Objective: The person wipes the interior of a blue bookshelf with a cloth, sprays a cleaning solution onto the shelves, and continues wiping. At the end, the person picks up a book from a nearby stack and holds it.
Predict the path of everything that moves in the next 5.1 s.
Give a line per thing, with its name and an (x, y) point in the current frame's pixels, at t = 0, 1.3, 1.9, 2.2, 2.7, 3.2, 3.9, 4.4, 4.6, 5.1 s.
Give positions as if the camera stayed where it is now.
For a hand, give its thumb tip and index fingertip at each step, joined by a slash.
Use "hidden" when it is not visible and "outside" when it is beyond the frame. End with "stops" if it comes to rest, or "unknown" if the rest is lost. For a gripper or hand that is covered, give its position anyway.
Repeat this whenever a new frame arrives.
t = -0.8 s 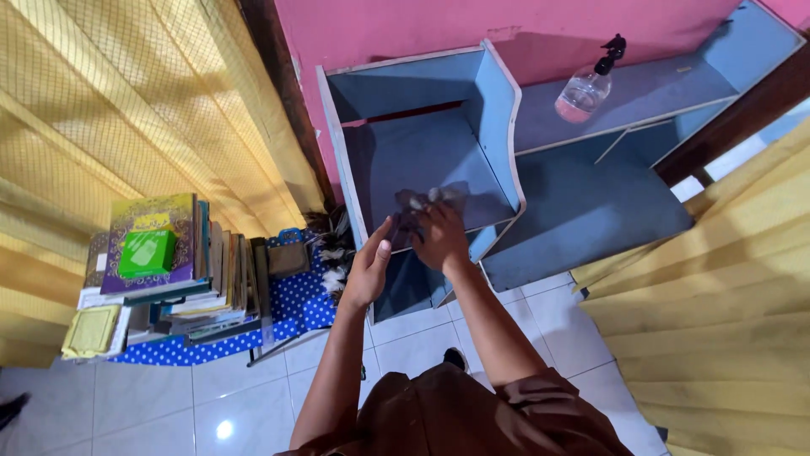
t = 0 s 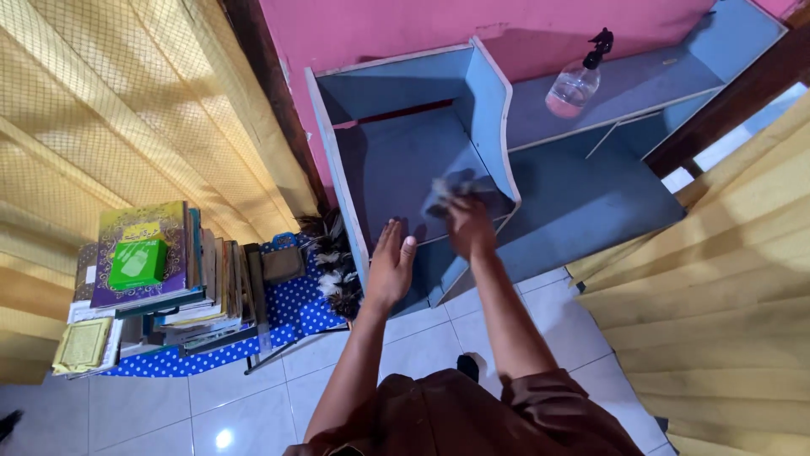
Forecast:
gray cleaning cloth: (451, 193) (537, 161) (467, 189) (424, 222) (270, 316) (261, 346) (247, 328) (227, 334) (209, 334) hidden
clear spray bottle with black trigger: (573, 86) (573, 86) (578, 78) (594, 78) (349, 256) (258, 336) (212, 308) (160, 325) (69, 336) (69, 336)
left hand: (411, 236)/(395, 221) (538, 178)/(528, 156) (473, 197)/(463, 182) (434, 231)/(424, 216) (282, 320)/(275, 313) (265, 347)/(256, 351) (253, 330)/(240, 326) (242, 345)/(231, 337) (207, 353)/(209, 349) (76, 335)/(83, 325)
right hand: (449, 212)/(450, 197) (585, 137)/(571, 137) (573, 67)/(589, 55) (589, 74)/(601, 53) (376, 238)/(367, 213) (287, 326)/(288, 312) (271, 320)/(277, 302) (282, 326)/(294, 314) (259, 324)/(269, 313) (75, 296)/(82, 268)

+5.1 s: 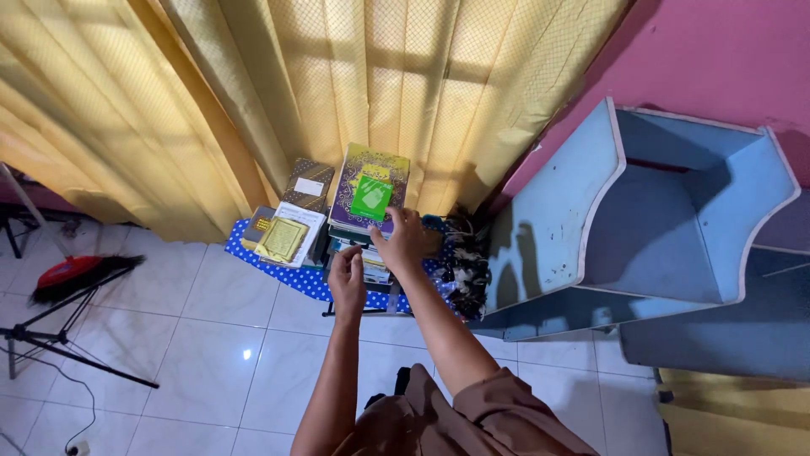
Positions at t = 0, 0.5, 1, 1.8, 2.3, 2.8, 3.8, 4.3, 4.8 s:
small green box: (371, 198) (386, 205) (473, 239) (439, 270) (446, 293) stops
small stack of books with purple and yellow cover: (371, 189) (371, 189) (371, 189) (371, 189) (425, 191) (422, 196) (545, 278) outside outside
left hand: (358, 255)/(359, 249) (354, 246)/(350, 235) (362, 236)/(358, 231) (376, 218)/(371, 204) (396, 202)/(399, 194) (393, 207)/(391, 194) (507, 294)/(518, 263) outside/(742, 443) outside
right hand: (372, 226)/(388, 207) (365, 222)/(394, 201) (465, 246)/(487, 238) (436, 273)/(448, 263) (442, 206)/(446, 208) (439, 211)/(445, 214) (563, 318)/(580, 296) outside outside

